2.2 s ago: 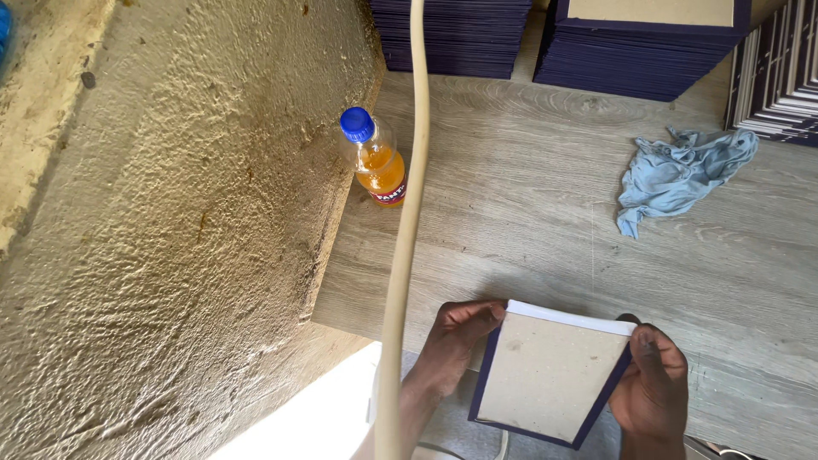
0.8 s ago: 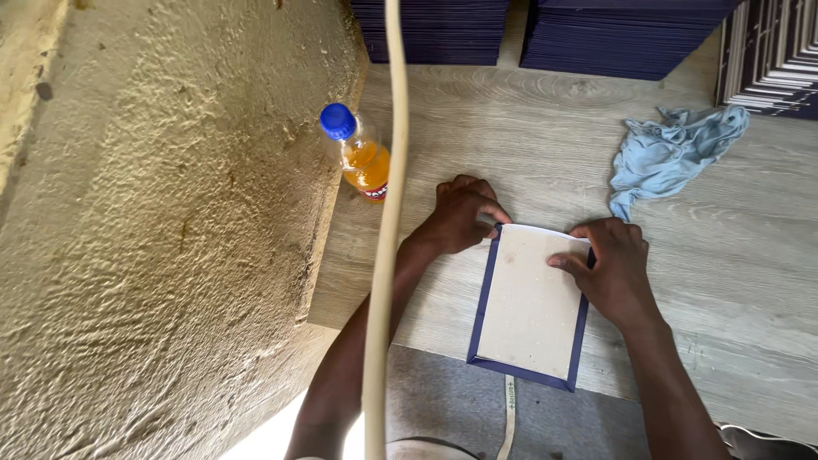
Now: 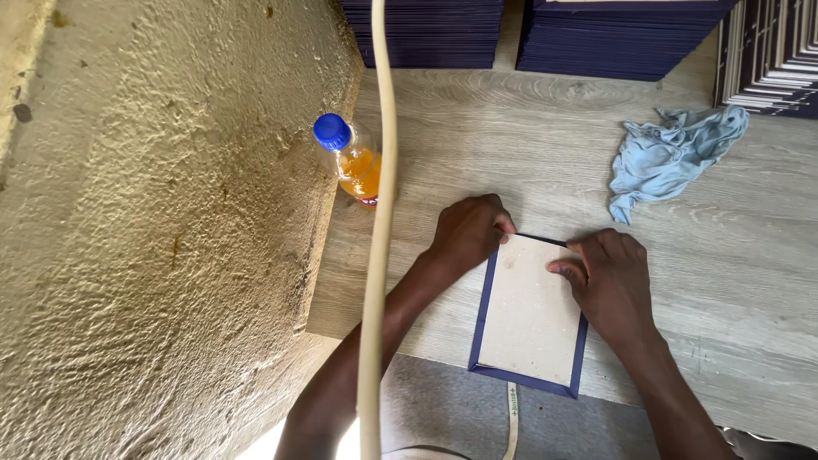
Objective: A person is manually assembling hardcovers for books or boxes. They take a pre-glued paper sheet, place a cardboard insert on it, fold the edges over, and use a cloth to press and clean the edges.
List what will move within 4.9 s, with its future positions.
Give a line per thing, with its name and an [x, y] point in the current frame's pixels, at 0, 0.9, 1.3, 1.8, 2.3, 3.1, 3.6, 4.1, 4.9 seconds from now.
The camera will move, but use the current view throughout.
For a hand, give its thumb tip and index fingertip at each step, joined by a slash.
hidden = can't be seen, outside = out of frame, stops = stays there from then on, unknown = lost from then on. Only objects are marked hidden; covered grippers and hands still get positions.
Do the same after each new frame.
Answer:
cardboard cover with navy paper edging: [530, 313] [529, 328] [527, 330] [526, 329] [523, 331] [528, 338] [545, 372] [534, 390] [547, 394]
light blue cloth: [670, 156] [654, 162] [614, 226] [626, 232] [577, 203] [519, 155] stops
left hand: [506, 247]/[509, 245] [545, 296]/[540, 264] [542, 295]/[538, 265] [538, 294]/[537, 263] [527, 302]/[531, 277] [531, 311]/[509, 274] [518, 305]/[488, 338] [507, 327]/[529, 342] [521, 329]/[541, 343]
right hand: [552, 275]/[571, 255] [582, 233]/[580, 218] [584, 292]/[580, 298] [598, 298]/[570, 290] [543, 264]/[528, 263] unknown

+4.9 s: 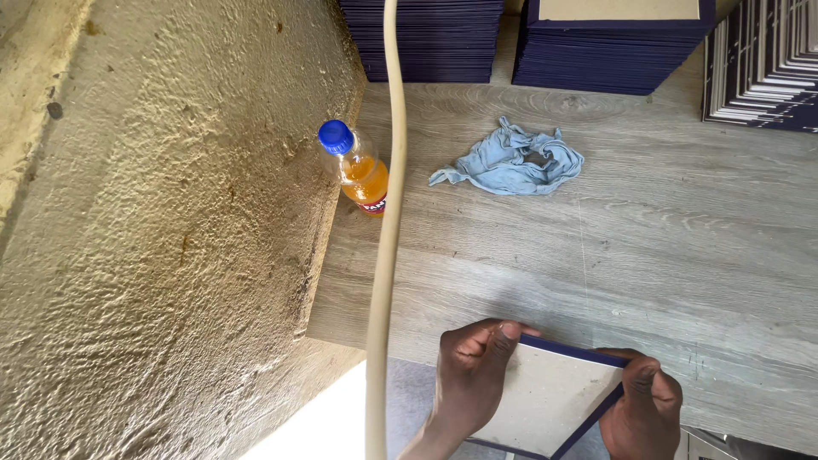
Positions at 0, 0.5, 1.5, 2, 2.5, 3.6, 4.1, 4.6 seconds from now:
cardboard cover with navy paper edging: [543, 396] [551, 394] [552, 385] [556, 389] [556, 375] [540, 371] [553, 365] [557, 291]
left hand: [516, 329]/[537, 343] [523, 326]/[552, 336] [514, 324]/[536, 336] [519, 330]/[528, 313] [525, 328]/[517, 337] [487, 322]/[458, 350] [473, 312]/[472, 331] [463, 308]/[473, 325]
right hand: [653, 364]/[602, 363] [657, 360]/[601, 366] [659, 353]/[606, 359] [640, 356]/[607, 352] [658, 356]/[619, 350] [697, 352]/[624, 314] [667, 357]/[631, 351] [600, 373]/[591, 374]

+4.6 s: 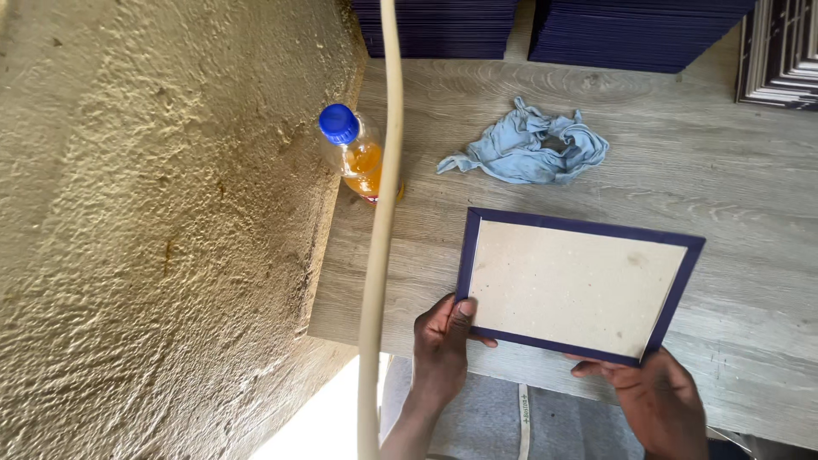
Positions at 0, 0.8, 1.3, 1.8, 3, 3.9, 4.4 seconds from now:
cardboard cover with navy paper edging: [573, 286] [576, 322] [570, 361] [558, 370] [602, 317] hidden hidden
left hand: [474, 306]/[484, 323] [480, 327]/[471, 357] [479, 329]/[508, 310] [491, 318]/[512, 323] [492, 327]/[509, 298] [526, 308]/[533, 310] [574, 283]/[581, 294]
right hand: [613, 370]/[604, 370] [674, 363]/[646, 349] [667, 363]/[658, 398] [682, 357]/[634, 351] [666, 371]/[660, 324] [748, 293]/[756, 284] unknown

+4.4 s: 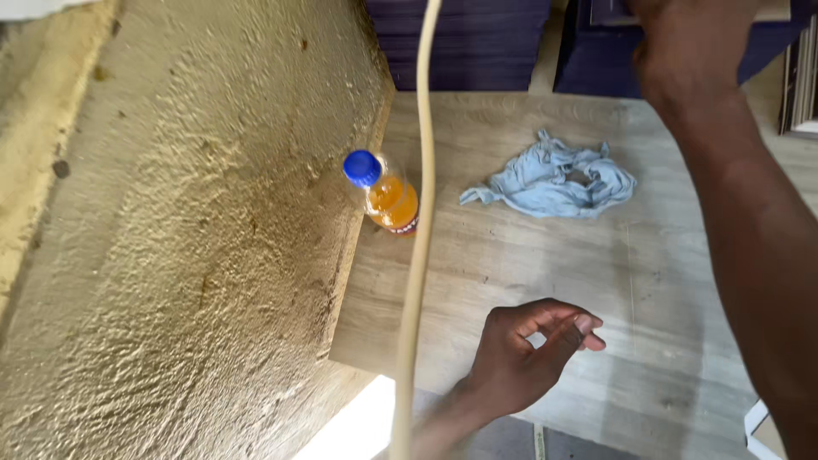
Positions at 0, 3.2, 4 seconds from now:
stained cardboard cover with white and navy flaps: [767, 434] [603, 445] [584, 337]
left hand: [588, 323]/[596, 334] [553, 418]/[566, 388] [542, 294]/[526, 260]

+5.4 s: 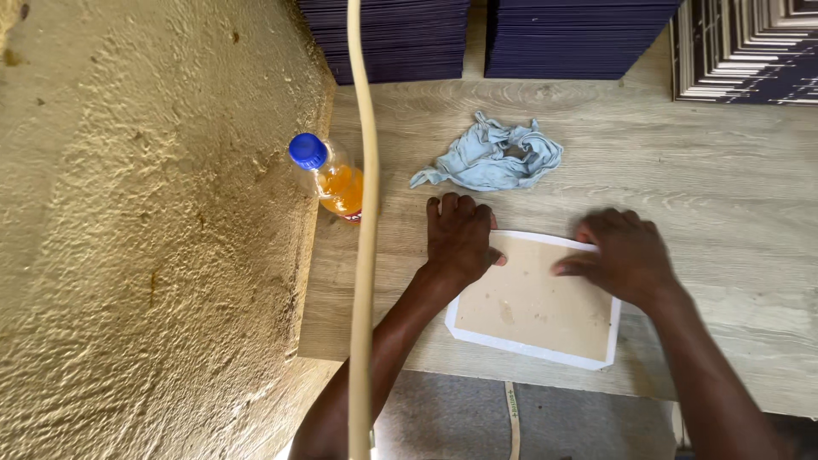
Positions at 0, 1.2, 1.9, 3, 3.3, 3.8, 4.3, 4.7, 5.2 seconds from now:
light blue cloth: [493, 157] [493, 157] [601, 216] [594, 212] [472, 186] [595, 232] [644, 187] stops
stained cardboard cover with white and navy flaps: [537, 298] [542, 299] [543, 296] [542, 298] [539, 302] [517, 365] [540, 366] [527, 337] [533, 306]
left hand: [496, 262]/[491, 238] [521, 287]/[522, 248] [515, 282]/[530, 251] [517, 285]/[530, 249] [527, 298]/[533, 287] [522, 430]/[516, 419] [504, 356]/[513, 345] [484, 299]/[472, 283] [512, 271]/[506, 255]
right hand: [550, 277]/[578, 251] [530, 298]/[569, 266] [607, 259]/[604, 267] [594, 255]/[589, 264] [484, 232]/[485, 241] [580, 282]/[580, 275] [587, 333]/[577, 329] [589, 312]/[583, 310] [529, 283]/[538, 255]

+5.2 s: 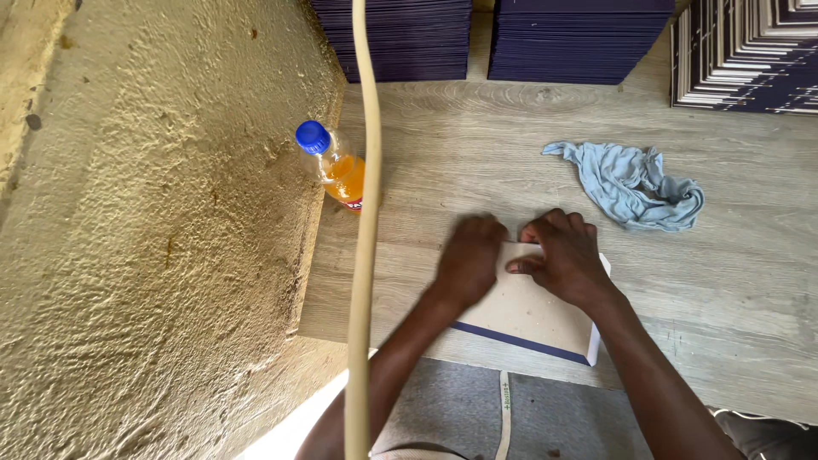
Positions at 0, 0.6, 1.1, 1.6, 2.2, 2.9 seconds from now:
light blue cloth: [631, 187] [631, 187] [563, 184] [560, 235] [472, 206] [667, 190]
stained cardboard cover with white and navy flaps: [524, 300] [526, 296] [524, 299] [524, 298] [528, 299] [494, 370]
left hand: [505, 265]/[500, 250] [515, 280]/[522, 258] [513, 282]/[521, 255] [515, 277]/[512, 259] [513, 297]/[513, 277] [510, 419]/[495, 393]
right hand: [522, 279]/[531, 252] [525, 291]/[541, 267] [548, 222]/[546, 213] [541, 281]/[543, 284] [469, 245]/[470, 251] [530, 326]/[530, 315]

